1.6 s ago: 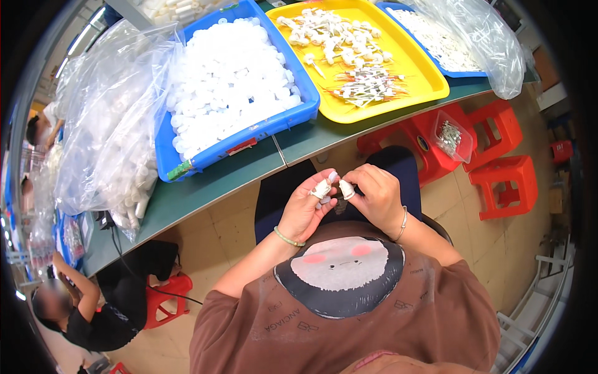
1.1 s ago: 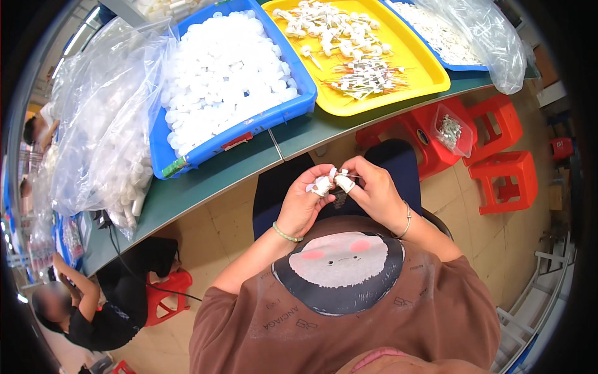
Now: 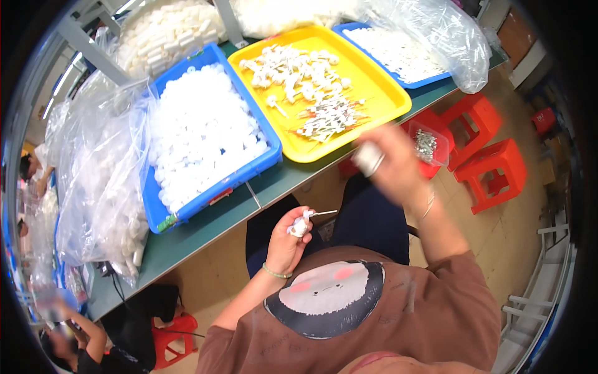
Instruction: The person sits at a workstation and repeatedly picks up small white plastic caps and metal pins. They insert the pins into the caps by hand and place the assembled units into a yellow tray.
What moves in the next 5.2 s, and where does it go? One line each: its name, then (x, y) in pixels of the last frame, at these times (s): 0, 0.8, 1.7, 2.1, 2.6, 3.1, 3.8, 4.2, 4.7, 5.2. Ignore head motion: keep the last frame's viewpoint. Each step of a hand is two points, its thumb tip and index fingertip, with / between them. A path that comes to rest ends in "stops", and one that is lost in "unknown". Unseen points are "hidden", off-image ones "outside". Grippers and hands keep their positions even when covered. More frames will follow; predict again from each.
handful of white plastic caps: (292, 230) (300, 236) (296, 234) (289, 231) (293, 230) (297, 229) (306, 236) stops
small white plastic sleeve: hidden hidden (335, 206) (334, 208) (323, 212) (323, 210) hidden hidden hidden hidden
metal pin with white stem: hidden hidden hidden hidden hidden hidden hidden hidden (302, 102) (313, 202)
right hand: (363, 154)/(364, 139) (401, 77)/(398, 72) (345, 209)/(337, 201) (344, 213)/(335, 203) (334, 213)/(330, 208) (333, 213)/(330, 204) (334, 112)/(321, 107) (326, 112)/(317, 109) (317, 100)/(308, 99) (332, 204)/(320, 195)

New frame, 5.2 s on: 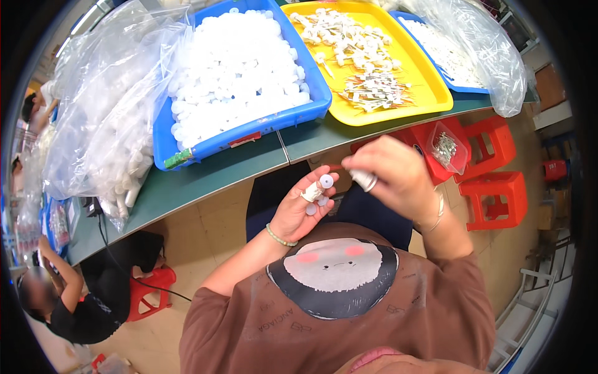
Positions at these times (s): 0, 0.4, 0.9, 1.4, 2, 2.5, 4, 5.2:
handful of white plastic caps: (316, 205) (313, 204) (312, 205) (310, 196) (307, 196) (309, 205) (308, 201) (315, 202)
white plastic cap: (326, 181) (323, 180) (326, 183) (329, 184) (325, 186) (319, 184) (314, 179) hidden
metal pin with white stem: (342, 167) (340, 181) (339, 183) (347, 184) (332, 188) (335, 189) (332, 181) hidden
left hand: (316, 184)/(325, 169) (312, 185)/(320, 168) (318, 187)/(322, 172) (323, 191)/(328, 174) (322, 193)/(325, 181) (311, 187)/(316, 177) (308, 184)/(311, 173) (315, 180)/(327, 169)
right hand: (360, 175)/(353, 162) (355, 192)/(350, 180) (358, 195)/(351, 182) (345, 192)/(345, 177) (336, 192)/(338, 188) (458, 76)/(453, 65) (359, 187)/(351, 177) (391, 63)/(384, 43)

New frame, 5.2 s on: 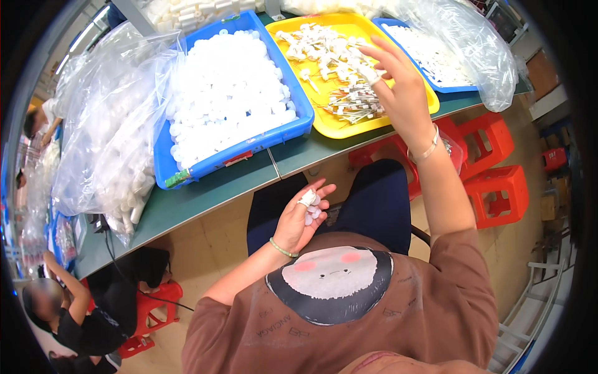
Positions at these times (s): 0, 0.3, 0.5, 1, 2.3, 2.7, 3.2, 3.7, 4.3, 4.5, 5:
metal pin with white stem: hidden hidden (357, 87) (346, 44) (337, 193) (329, 193) (336, 194) (331, 197) (334, 192) (327, 191) (329, 190)
left hand: (311, 193)/(322, 181) (313, 195)/(322, 182) (310, 194)/(322, 181) (312, 196)/(322, 182) (305, 197)/(314, 181) (312, 198)/(317, 182) (311, 196)/(317, 186) (305, 191)/(317, 186) (308, 190)/(317, 184) (301, 193)/(309, 183) (303, 194)/(309, 183)
right hand: (375, 75)/(367, 55) (350, 104)/(338, 94) (350, 92)/(341, 83) (356, 54)/(342, 43) (348, 199)/(344, 188) (338, 200)/(334, 188) (330, 196)/(331, 195) (359, 183)/(363, 160) (436, 69)/(434, 64) (417, 103)/(414, 94) (355, 196)/(351, 186)

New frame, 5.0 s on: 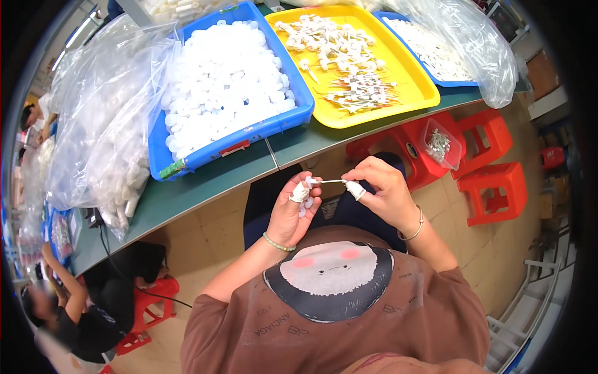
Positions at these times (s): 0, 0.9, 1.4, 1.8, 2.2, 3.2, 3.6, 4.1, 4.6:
right hand: (355, 188)/(350, 178) (352, 191)/(349, 181) (354, 188)/(352, 179) (348, 189)/(344, 181) (341, 192)/(331, 182) (352, 191)/(342, 172) (340, 191)/(332, 186) (340, 189)/(334, 181) (337, 191)/(338, 185)

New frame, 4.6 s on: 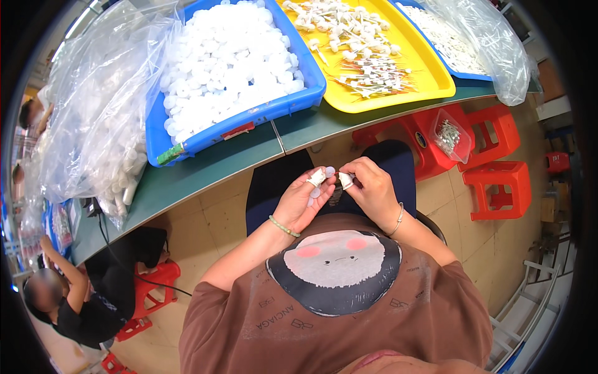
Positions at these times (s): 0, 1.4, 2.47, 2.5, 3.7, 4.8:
white plastic cap: (330, 171) (333, 176) (325, 173) (324, 174) (318, 169) (345, 147)
metal pin with white stem: (345, 174) (340, 177) (341, 174) (340, 175) (337, 169) (355, 151)
small white plastic sleeve: hidden hidden (446, 55) (446, 55) (354, 169) hidden
left hand: (319, 173)/(325, 170) (328, 182)/(333, 170) (318, 177)/(323, 170) (318, 178)/(322, 170) (312, 174)/(315, 166) (319, 178)/(329, 165)
right hand: (345, 179)/(347, 172) (342, 185)/(345, 181) (444, 59)/(442, 54) (443, 57)/(441, 52) (363, 177)/(357, 165) (368, 155)/(369, 143)

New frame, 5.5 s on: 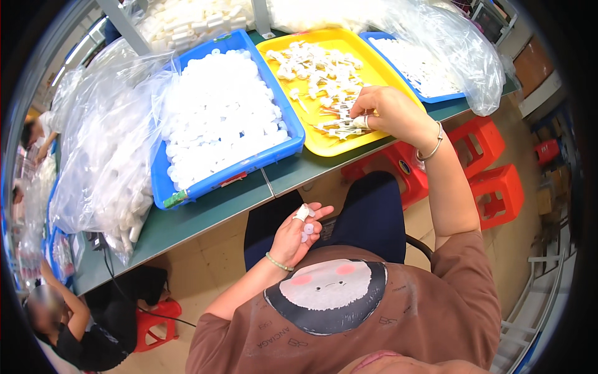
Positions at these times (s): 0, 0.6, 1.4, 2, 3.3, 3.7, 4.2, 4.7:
metal pin with white stem: hidden (387, 94) (344, 211) (343, 201) (334, 210) (318, 208) (319, 210) hidden
left hand: (305, 208)/(319, 206) (300, 207)/(316, 204) (301, 212)/(316, 201) (301, 210)/(319, 201) (303, 212)/(313, 201) stops
right hand: (369, 118)/(359, 114) (396, 97)/(392, 90) (339, 219)/(340, 208) (340, 209)/(339, 198) (334, 215)/(332, 206) (323, 219)/(321, 205) (319, 214)/(319, 216) (319, 221)/(322, 212)

